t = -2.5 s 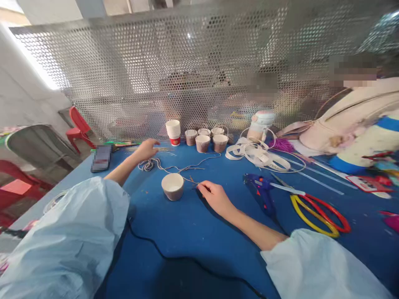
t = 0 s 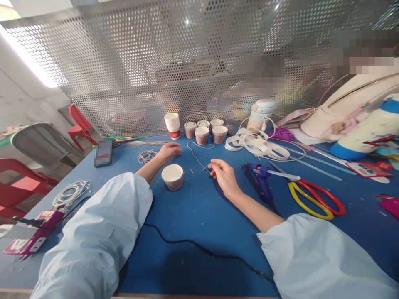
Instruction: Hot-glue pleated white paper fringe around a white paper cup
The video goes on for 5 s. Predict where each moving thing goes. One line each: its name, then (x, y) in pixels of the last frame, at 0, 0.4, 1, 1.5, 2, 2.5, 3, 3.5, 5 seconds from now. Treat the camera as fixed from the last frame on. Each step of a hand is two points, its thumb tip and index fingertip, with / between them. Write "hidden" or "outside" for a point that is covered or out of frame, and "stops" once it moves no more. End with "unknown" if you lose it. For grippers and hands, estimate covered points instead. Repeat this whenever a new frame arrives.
brown-wrapped white paper cup: (173, 177) (173, 177) (177, 180) (186, 180) (189, 184) (186, 182) (184, 180) (184, 180) (173, 174)
left hand: (183, 151)/(183, 148) (173, 157)/(175, 156) (183, 182)/(180, 164) (190, 192)/(180, 166) (191, 196)/(182, 168) (190, 193)/(179, 167) (190, 192)/(176, 168) (190, 190)/(176, 167) (174, 183)/(171, 164)
right hand: (212, 165)/(210, 163) (210, 166)/(208, 161) (204, 171)/(204, 157) (184, 192)/(189, 171) (188, 195)/(189, 175) (189, 194)/(188, 173) (189, 192)/(185, 174) (190, 191)/(186, 174) (185, 115)/(187, 110)

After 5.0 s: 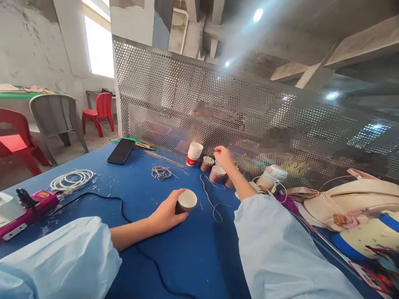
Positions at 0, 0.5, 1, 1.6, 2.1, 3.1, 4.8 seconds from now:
brown-wrapped white paper cup: (186, 202) (188, 203) (188, 204) (188, 204) (188, 203) (187, 203) (202, 224)
left hand: (184, 213)/(187, 191) (186, 215)/(187, 192) (187, 214)/(186, 191) (186, 215)/(188, 191) (185, 214)/(187, 191) (185, 211)/(189, 194) (194, 230)/(201, 212)
right hand: (212, 149)/(214, 146) (201, 152)/(203, 148) (216, 158)/(217, 155) (212, 172)/(215, 168) (183, 173)/(184, 168) (193, 181)/(194, 178) (248, 190)/(249, 193)

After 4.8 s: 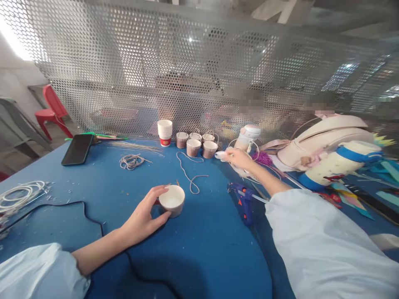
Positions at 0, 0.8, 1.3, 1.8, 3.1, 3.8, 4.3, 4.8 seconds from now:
brown-wrapped white paper cup: (171, 201) (173, 202) (173, 202) (173, 202) (173, 202) (173, 200) (155, 187) (149, 193)
pleated white fringe strip: hidden hidden hidden hidden (332, 109) (191, 184) (184, 194) (168, 213)
white printed ribbon: (222, 155) (227, 80) (147, 133) (170, 152) (239, 153) (231, 158) (225, 162) (225, 162)
left hand: (166, 209)/(169, 190) (165, 206)/(168, 189) (163, 147)/(165, 147) (165, 158)/(161, 164) (239, 140)/(236, 127) (176, 211)/(176, 184) (158, 196)/(154, 172) (165, 226)/(164, 209)
right hand: (222, 155)/(225, 158) (224, 42)/(230, 47) (169, 115)/(176, 128) (232, 140)/(232, 146) (319, 107)/(315, 111) (197, 159)/(201, 171) (187, 195)/(187, 198) (173, 219)/(172, 218)

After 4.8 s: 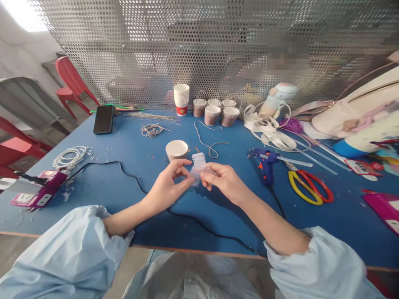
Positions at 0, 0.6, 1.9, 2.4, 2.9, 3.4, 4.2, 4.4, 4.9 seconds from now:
pleated white fringe strip: (198, 166) (193, 171) (158, 177) (156, 177) stops
left hand: (193, 180)/(191, 167) (178, 181)/(177, 179) (157, 170)/(156, 171) (182, 177)/(184, 173) (186, 176)/(185, 180) (191, 183)/(191, 189) (206, 203)/(211, 205) (203, 196)/(204, 202) (176, 169)/(174, 184)
right hand: (201, 174)/(198, 174) (215, 159)/(214, 155) (215, 155)/(208, 158) (220, 149)/(199, 160) (209, 159)/(187, 173) (222, 152)/(205, 155) (207, 159)/(191, 167) (207, 158)/(191, 168) (217, 153)/(203, 158)

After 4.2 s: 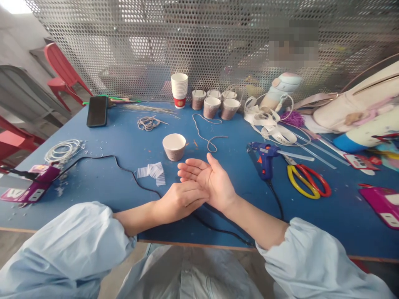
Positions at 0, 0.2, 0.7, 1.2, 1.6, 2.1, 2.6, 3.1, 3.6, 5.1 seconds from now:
left hand: (204, 198)/(208, 199) (201, 190)/(202, 196) (173, 164)/(171, 179) (73, 116)/(79, 130) (44, 100)/(44, 111) (74, 132)/(71, 133) (93, 124)/(106, 126) (172, 148)/(170, 132) (172, 155)/(176, 151) (184, 180)/(186, 182)
right hand: (206, 153)/(189, 162) (206, 152)/(189, 162) (216, 147)/(201, 152) (211, 148)/(202, 155) (210, 149)/(204, 154) (209, 149)/(204, 153) (205, 165)/(208, 163) (204, 154)/(204, 157) (194, 166)/(195, 170) (184, 176)/(192, 185)

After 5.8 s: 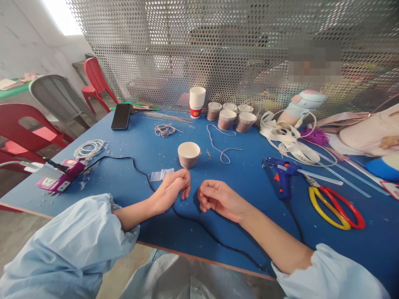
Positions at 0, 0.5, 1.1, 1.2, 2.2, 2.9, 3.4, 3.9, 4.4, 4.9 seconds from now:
pleated white fringe strip: (162, 174) (162, 174) (162, 174) (168, 178) (182, 173) (188, 178) (188, 197) (191, 184) (184, 172) (169, 163)
left hand: (187, 180)/(183, 189) (204, 212)/(209, 206) (173, 172)/(174, 161) (169, 176)/(168, 173) (177, 172)/(178, 174) (180, 176)/(177, 180) (189, 188)/(189, 191) (180, 185)/(179, 187) (167, 155)/(163, 162) (163, 151)/(160, 153)
right hand: (200, 188)/(205, 197) (219, 167)/(228, 182) (215, 175)/(215, 173) (214, 175)/(214, 173) (199, 187)/(197, 189) (214, 173)/(206, 169) (195, 193)/(194, 194) (206, 177)/(207, 182) (204, 180)/(206, 185) (193, 161)/(195, 163)

